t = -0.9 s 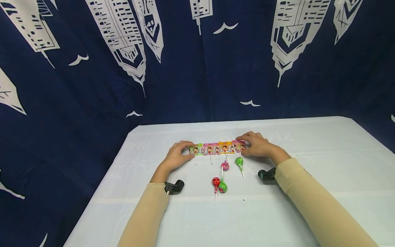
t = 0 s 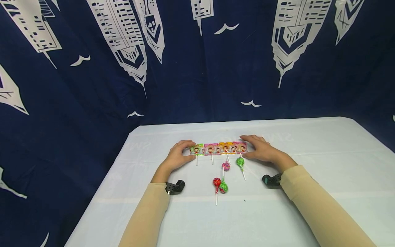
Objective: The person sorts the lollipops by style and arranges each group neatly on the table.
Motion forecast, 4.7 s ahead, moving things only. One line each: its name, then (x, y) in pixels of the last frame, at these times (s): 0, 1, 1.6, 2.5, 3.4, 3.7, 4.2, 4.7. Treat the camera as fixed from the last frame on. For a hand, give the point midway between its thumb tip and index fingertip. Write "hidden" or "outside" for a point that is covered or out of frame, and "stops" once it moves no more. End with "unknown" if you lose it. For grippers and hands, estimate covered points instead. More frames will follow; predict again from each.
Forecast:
red round lollipop: (217, 183) (217, 183) (217, 183) (217, 183) (216, 182) (215, 181) (209, 173) (199, 165)
left hand: (199, 150) (195, 146) (208, 163) (221, 178) (222, 180) (221, 180) (215, 172) (204, 164)
right hand: (246, 146) (251, 154) (246, 160) (245, 161) stops

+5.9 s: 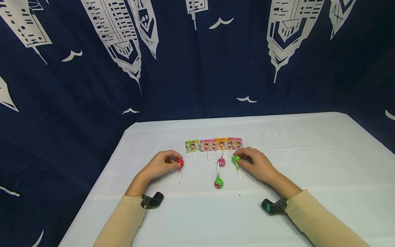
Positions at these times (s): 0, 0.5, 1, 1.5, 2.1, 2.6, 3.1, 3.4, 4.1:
green round lollipop: (236, 160) (236, 160) (236, 160) (236, 162) (236, 160) (235, 152) (218, 155) (200, 156) (192, 163)
right hand: (240, 158) (240, 158) (240, 159) (240, 160) (239, 159) (239, 151) (222, 154) (204, 155) (195, 162)

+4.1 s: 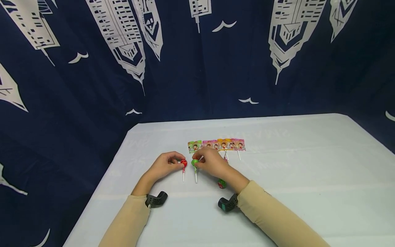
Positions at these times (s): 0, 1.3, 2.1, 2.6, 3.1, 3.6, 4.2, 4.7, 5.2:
right hand: (198, 162) (194, 161) (197, 160) (210, 156) (226, 146) (228, 150) (230, 157) (229, 163) (228, 164)

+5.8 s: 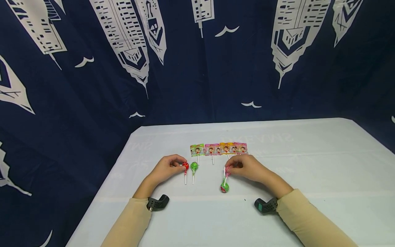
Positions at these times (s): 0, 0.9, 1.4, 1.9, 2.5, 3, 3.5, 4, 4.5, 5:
pink round lollipop: (228, 169) (227, 166) (227, 164) (221, 163) (215, 165) (205, 165) stops
right hand: (231, 170) (231, 167) (230, 163) (225, 163) (218, 165) (208, 164) (204, 166) (204, 165) (207, 165) (214, 167)

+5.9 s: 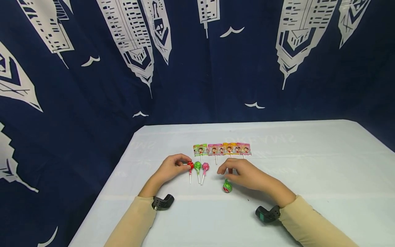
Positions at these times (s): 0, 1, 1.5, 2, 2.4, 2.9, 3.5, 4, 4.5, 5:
green and red round lollipop: (227, 187) (227, 187) (227, 188) (227, 188) (226, 183) (223, 171) (221, 166) (214, 165) stops
right hand: (226, 175) (230, 185) (230, 188) (229, 190) (228, 184) (227, 171) (224, 166) (217, 166) stops

